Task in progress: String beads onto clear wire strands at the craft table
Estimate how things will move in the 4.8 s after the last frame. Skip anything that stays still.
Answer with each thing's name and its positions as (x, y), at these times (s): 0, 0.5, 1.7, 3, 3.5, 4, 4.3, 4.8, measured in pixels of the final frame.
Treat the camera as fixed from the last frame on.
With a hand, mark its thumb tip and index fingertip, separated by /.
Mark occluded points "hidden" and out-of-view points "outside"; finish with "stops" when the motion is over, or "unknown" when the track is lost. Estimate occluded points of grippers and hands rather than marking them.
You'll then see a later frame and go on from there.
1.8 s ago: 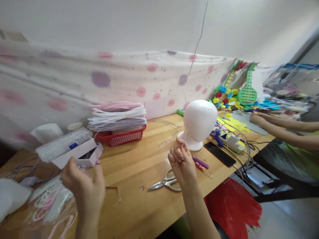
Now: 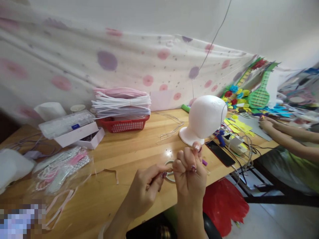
thin silvery wire strand: (200, 145) (184, 138) (194, 160) (202, 154) (201, 158) (192, 163) (192, 158) (175, 160)
left hand: (164, 175)/(171, 174) (165, 163)/(166, 175) (182, 179)/(178, 189) (172, 179)/(173, 187) (162, 174)/(168, 178) (160, 178)/(162, 185) (152, 170)/(152, 177) (162, 166)/(155, 173)
right hand: (194, 147)/(195, 150) (184, 138)/(184, 141) (204, 137)/(204, 143) (218, 131)/(214, 136) (214, 137)/(218, 142) (221, 142)/(228, 146) (228, 137)/(228, 140) (188, 156)/(186, 147)

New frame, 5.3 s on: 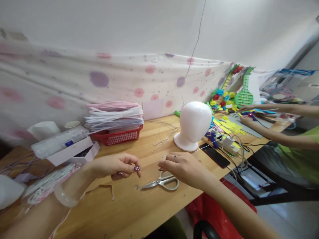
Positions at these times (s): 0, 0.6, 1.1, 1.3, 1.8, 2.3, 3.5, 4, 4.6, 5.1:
thin silvery wire strand: (172, 161) (160, 148) (153, 147) (157, 153) (148, 154) (154, 149) (153, 147) (155, 149) (153, 149) (152, 150)
left hand: (142, 170)/(138, 176) (148, 150)/(151, 153) (142, 151)/(146, 154) (139, 159)/(145, 162) (141, 161)/(144, 164) (146, 151)/(148, 152) (149, 154)/(152, 154) (146, 156)/(151, 156) (150, 152)/(148, 156) (149, 153)/(146, 156)
right hand: (164, 166)/(160, 168) (167, 148)/(161, 151) (152, 149)/(148, 152) (153, 156)/(149, 160) (147, 153)/(150, 156) (153, 141)/(155, 148) (152, 145)/(155, 153) (156, 148)/(156, 153) (152, 145)/(153, 151) (152, 144)/(154, 151)

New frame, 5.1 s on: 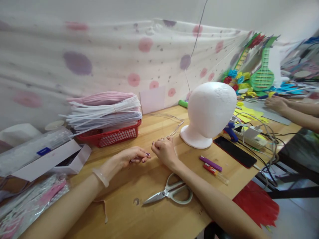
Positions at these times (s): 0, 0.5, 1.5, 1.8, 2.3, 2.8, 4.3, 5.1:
thin silvery wire strand: (155, 151) (149, 151) (114, 134) (115, 124) (117, 121) (79, 105) (119, 114) (114, 130)
left hand: (150, 156)/(147, 161) (144, 151)/(145, 155) (28, 143)/(23, 156) (11, 128)/outside (53, 113)/(54, 122) (3, 107)/(20, 115) (75, 121)/(64, 124) (67, 122)/(63, 120)
right hand: (154, 144)/(157, 153) (149, 150)/(150, 154) (161, 139)/(158, 142) (158, 142)/(156, 145) (152, 143)/(151, 145) (126, 100)/(130, 118) (137, 111)/(143, 108) (148, 118)/(149, 132)

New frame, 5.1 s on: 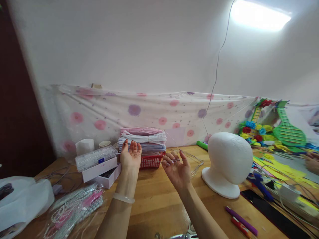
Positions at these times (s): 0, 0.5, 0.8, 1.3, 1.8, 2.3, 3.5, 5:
thin silvery wire strand: (156, 155) (151, 158) (153, 164) (156, 184) (161, 200) (161, 208) (160, 223) (154, 193)
left hand: (128, 143)/(127, 142) (123, 145)/(122, 144) (117, 152)/(128, 151) (132, 174)/(143, 184) (133, 185)/(140, 207) (128, 191)/(137, 213) (127, 195)/(134, 218) (145, 205)/(132, 228)
right hand: (181, 150)/(179, 161) (176, 156)/(169, 158) (177, 157)/(175, 161) (177, 172)/(170, 173) (191, 186)/(177, 187) (189, 191)/(187, 216) (180, 196)/(186, 218) (163, 181)/(164, 195)

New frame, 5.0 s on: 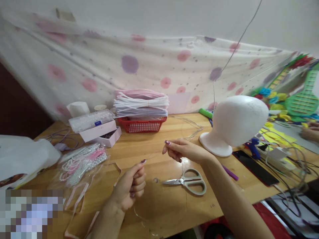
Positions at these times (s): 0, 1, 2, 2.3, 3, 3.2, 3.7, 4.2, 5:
thin silvery wire strand: (155, 153) (150, 153) (148, 140) (150, 143) (148, 143) (149, 142) (153, 139) (156, 147) (156, 139)
left hand: (146, 162)/(134, 177) (127, 169)/(130, 165) (121, 159)/(125, 156) (129, 155)/(131, 157) (126, 154)/(129, 152) (128, 153)/(128, 152) (119, 156)/(124, 150) (140, 153)/(141, 141) (140, 143)/(141, 146)
right hand: (165, 143)/(165, 154) (169, 149)/(170, 154) (175, 147)/(172, 147) (175, 148)/(175, 150) (169, 143)/(166, 154) (171, 145)/(170, 154) (182, 150)/(184, 152) (181, 162)/(187, 163) (184, 157)/(174, 148)

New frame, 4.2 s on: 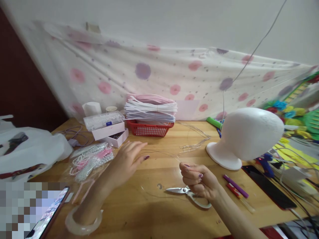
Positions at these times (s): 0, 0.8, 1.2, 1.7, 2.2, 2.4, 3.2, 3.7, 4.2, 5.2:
thin silvery wire strand: (163, 152) (164, 144) (165, 147) (162, 125) (159, 123) (163, 124) (248, 124) (252, 135) (248, 136) (183, 120)
left hand: (148, 156)/(150, 145) (148, 146)/(148, 150) (150, 148)/(148, 152) (140, 140)/(141, 142) (137, 142)/(137, 141) (140, 142)/(141, 142) (210, 122)/(216, 122) (234, 114)/(228, 116) (230, 112)/(226, 116) (178, 122)/(171, 127)
right hand: (188, 169)/(194, 172) (191, 165)/(181, 155) (190, 155)/(183, 155) (191, 160)/(185, 165) (183, 166)/(181, 161) (185, 164)/(184, 159) (284, 142)/(276, 152) (295, 132)/(294, 140) (291, 129)/(286, 137) (191, 125)/(185, 130)

